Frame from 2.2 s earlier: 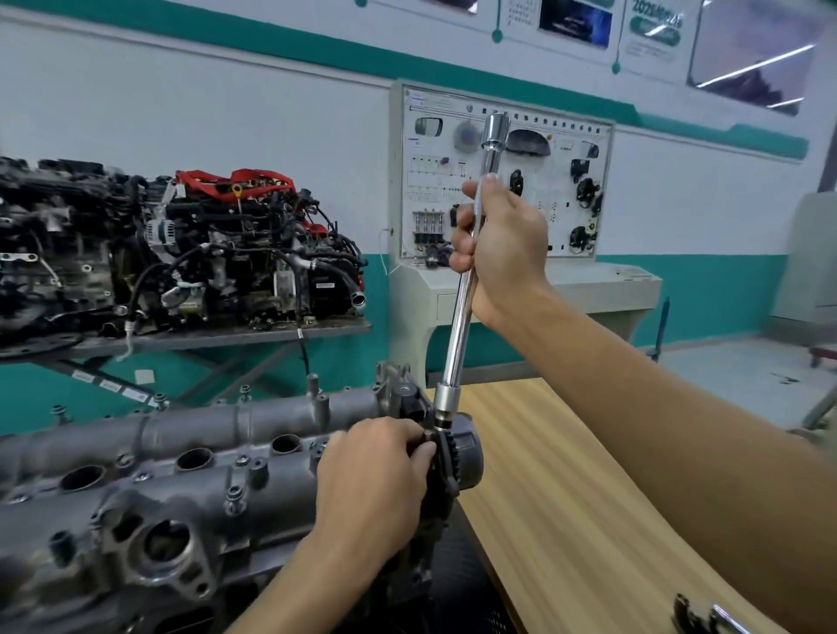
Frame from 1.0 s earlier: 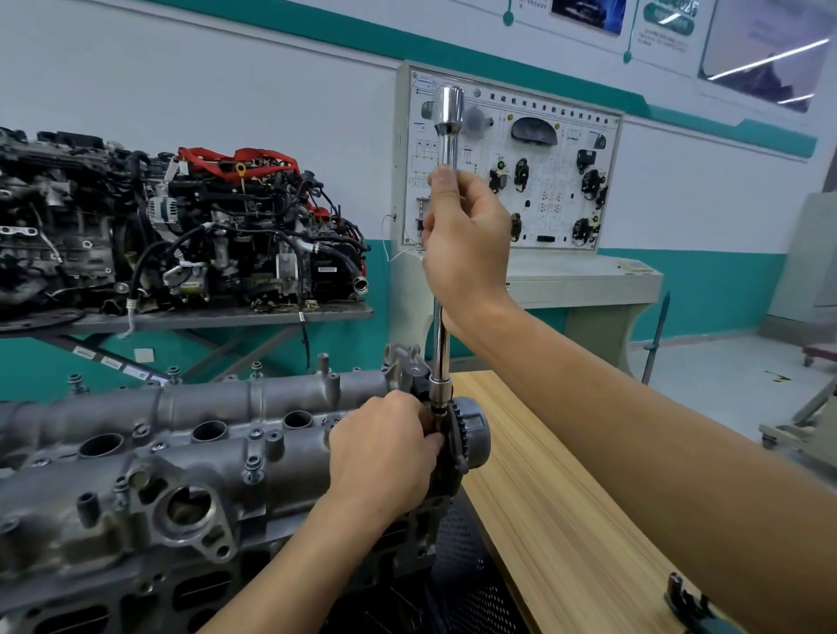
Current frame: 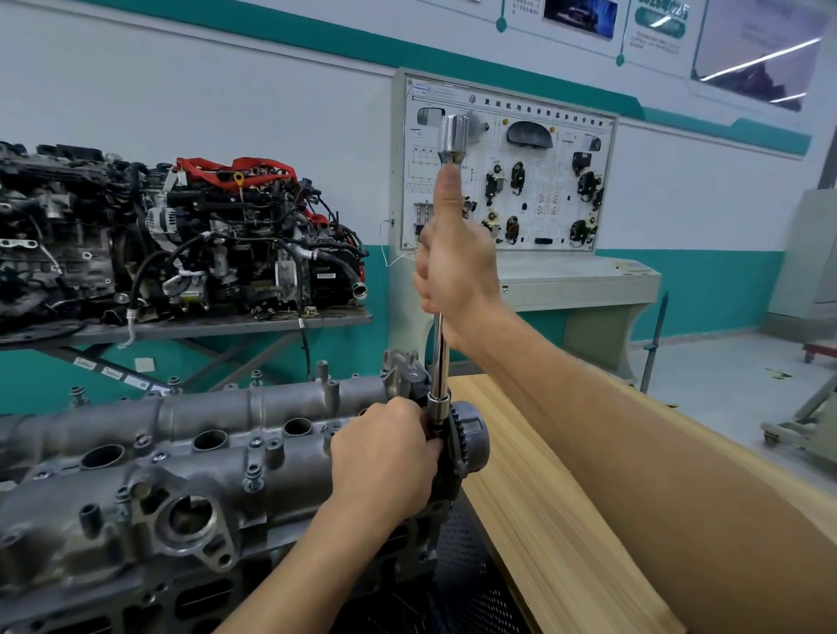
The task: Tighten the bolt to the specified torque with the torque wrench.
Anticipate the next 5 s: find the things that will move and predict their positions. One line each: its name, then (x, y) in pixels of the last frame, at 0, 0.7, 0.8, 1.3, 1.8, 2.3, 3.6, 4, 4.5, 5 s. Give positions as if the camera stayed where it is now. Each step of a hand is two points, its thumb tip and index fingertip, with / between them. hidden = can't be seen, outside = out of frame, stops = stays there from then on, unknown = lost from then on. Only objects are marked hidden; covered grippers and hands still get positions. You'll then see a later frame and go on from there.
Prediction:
chrome socket extension bar with bit: (446, 275) (447, 277) (442, 276) (424, 221) (277, 213) (265, 230) (254, 241) (260, 242) (257, 248) (259, 241)
left hand: (440, 428)/(423, 425) (439, 423)/(423, 421) (438, 423)/(423, 420) (401, 389)/(386, 407) (266, 353)/(252, 359) (265, 366)/(255, 371) (254, 270)/(273, 286) (268, 281)/(269, 297) (271, 279)/(256, 283) (275, 283)/(262, 291)
right hand: (451, 171)/(452, 254) (439, 165)/(448, 251) (431, 165)/(448, 248) (436, 99)/(426, 173) (279, 110)/(268, 175) (258, 144)/(257, 204) (254, 193)/(219, 215) (232, 205)/(237, 223) (231, 213)/(251, 221) (241, 203)/(253, 214)

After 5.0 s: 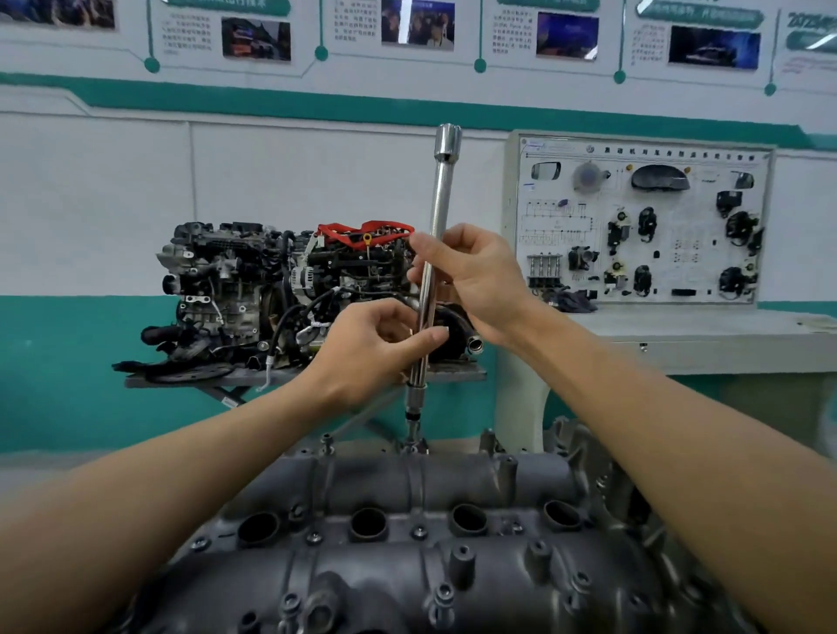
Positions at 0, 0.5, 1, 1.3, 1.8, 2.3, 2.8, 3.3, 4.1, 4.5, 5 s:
chrome socket extension bar with bit: (429, 281) (425, 272) (430, 285) (424, 279) (426, 282) (426, 277) (439, 283) (427, 284) (445, 285) (444, 285) (426, 284)
left hand: (446, 329)/(426, 339) (428, 331)/(427, 347) (432, 337)/(438, 354) (448, 348)/(442, 348) (430, 335)/(436, 345) (429, 331)/(435, 345) (435, 341)/(447, 329) (435, 351)/(441, 354) (443, 354)/(462, 348) (448, 349)/(446, 345) (446, 353)/(432, 354)
right hand: (414, 240)/(425, 251) (431, 238)/(409, 252) (425, 226)/(398, 254) (432, 218)/(411, 250) (436, 224)/(399, 243) (431, 226)/(404, 239) (436, 228)/(410, 241) (437, 228)/(411, 241) (445, 232)/(416, 233) (419, 233)/(423, 248) (407, 240)/(428, 253)

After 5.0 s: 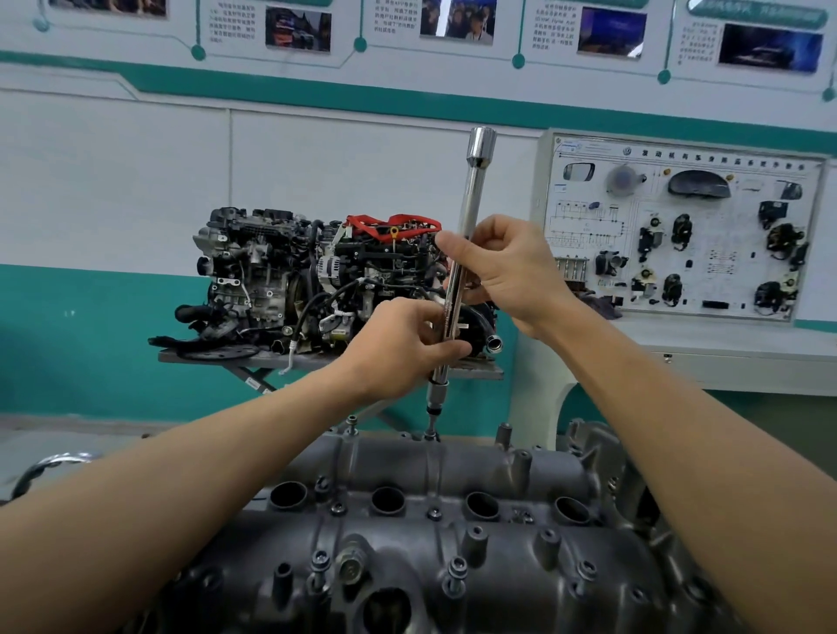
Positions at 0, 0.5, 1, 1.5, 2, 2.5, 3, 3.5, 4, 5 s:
chrome socket extension bar with bit: (455, 280) (456, 278) (466, 277) (469, 280) (450, 277) (457, 277) (452, 276) (455, 267) (384, 250) (371, 256)
left hand: (470, 347)/(457, 346) (471, 333)/(453, 338) (475, 338)/(456, 343) (479, 340)/(453, 353) (460, 323)/(468, 325) (502, 306)/(463, 335) (470, 315)/(448, 353) (474, 313)/(449, 349) (404, 301)/(379, 326) (394, 311)/(376, 338)
right hand: (440, 237)/(460, 250) (433, 244)/(457, 260) (441, 234)/(460, 250) (448, 232)/(472, 250) (460, 239)/(445, 243) (448, 236)/(451, 241) (453, 219)/(444, 239) (459, 204)/(449, 226) (387, 181)/(372, 202) (376, 196)/(355, 203)

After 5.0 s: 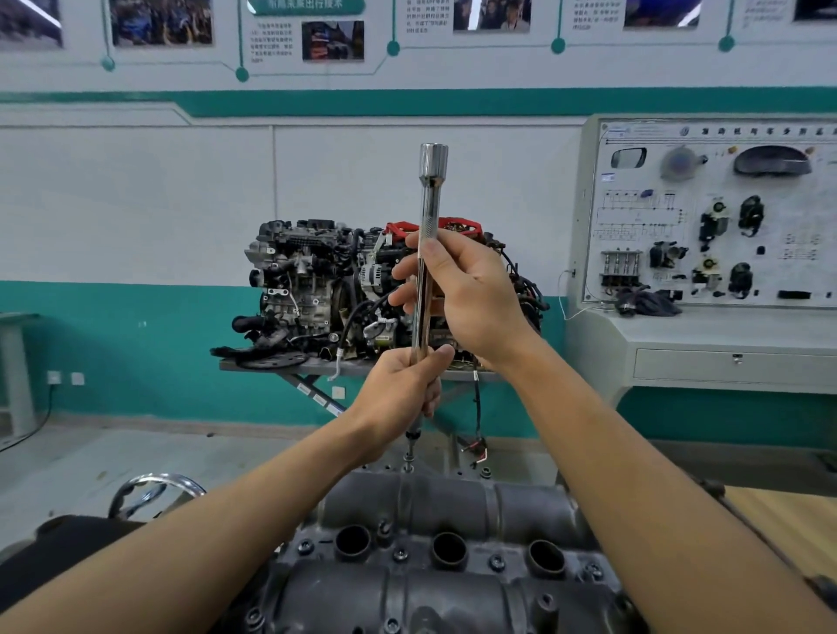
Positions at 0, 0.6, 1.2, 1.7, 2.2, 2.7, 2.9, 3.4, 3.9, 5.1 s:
left hand: (446, 348)/(429, 379) (448, 373)/(429, 403) (437, 384)/(437, 386) (433, 385)/(430, 391) (430, 362)/(436, 360) (430, 351)/(443, 344) (442, 352)/(421, 353) (441, 363)/(422, 328) (440, 367)/(429, 357) (435, 369)/(431, 375)
right hand: (426, 241)/(406, 250) (430, 256)/(409, 255) (423, 262)/(411, 257) (418, 271)/(401, 268) (424, 264)/(400, 268) (439, 259)/(407, 269) (400, 271)/(419, 282) (391, 280)/(416, 276) (406, 265)/(417, 283) (425, 271)/(406, 281)

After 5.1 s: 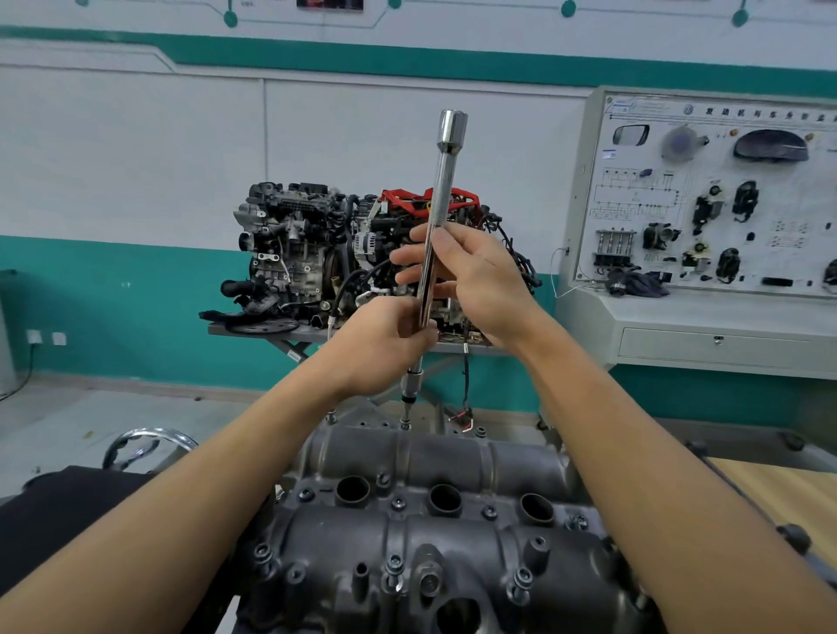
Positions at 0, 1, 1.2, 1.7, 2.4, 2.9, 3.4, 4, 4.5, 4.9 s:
left hand: (437, 330)/(432, 335) (450, 334)/(432, 329) (432, 329)/(433, 321) (431, 321)/(431, 311) (449, 307)/(430, 302) (445, 314)/(426, 321) (442, 318)/(434, 332) (454, 329)/(420, 358) (464, 346)/(426, 369) (446, 334)/(421, 369)
right hand: (432, 229)/(413, 239) (409, 231)/(443, 256) (435, 225)/(409, 229) (426, 235)/(409, 243) (409, 233)/(432, 246) (408, 243)/(446, 254) (412, 241)/(405, 260) (418, 237)/(410, 261) (426, 231)/(413, 259) (430, 235)/(416, 258)

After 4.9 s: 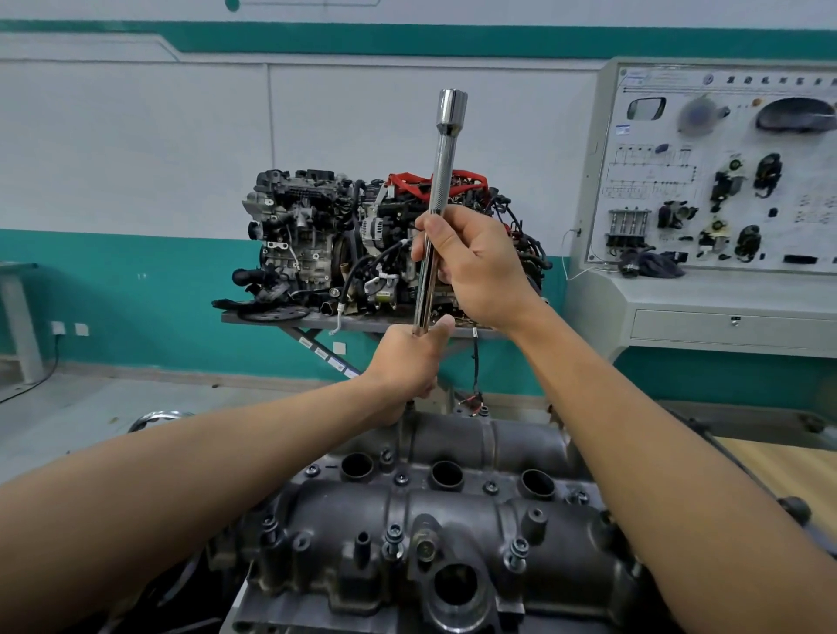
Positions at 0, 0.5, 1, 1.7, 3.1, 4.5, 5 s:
chrome socket extension bar with bit: (429, 248) (430, 246) (423, 243) (428, 247) (342, 233) stops
left hand: (449, 315)/(424, 349) (443, 339)/(435, 354) (447, 337)/(428, 348) (403, 387)/(412, 379) (333, 371)/(340, 367) (361, 296)/(346, 292) (360, 303)/(344, 300)
right hand: (429, 214)/(416, 238) (441, 192)/(413, 242) (442, 171)/(426, 248) (451, 173)/(432, 250) (358, 151)/(339, 226) (301, 187)/(328, 218) (300, 198)/(312, 238)

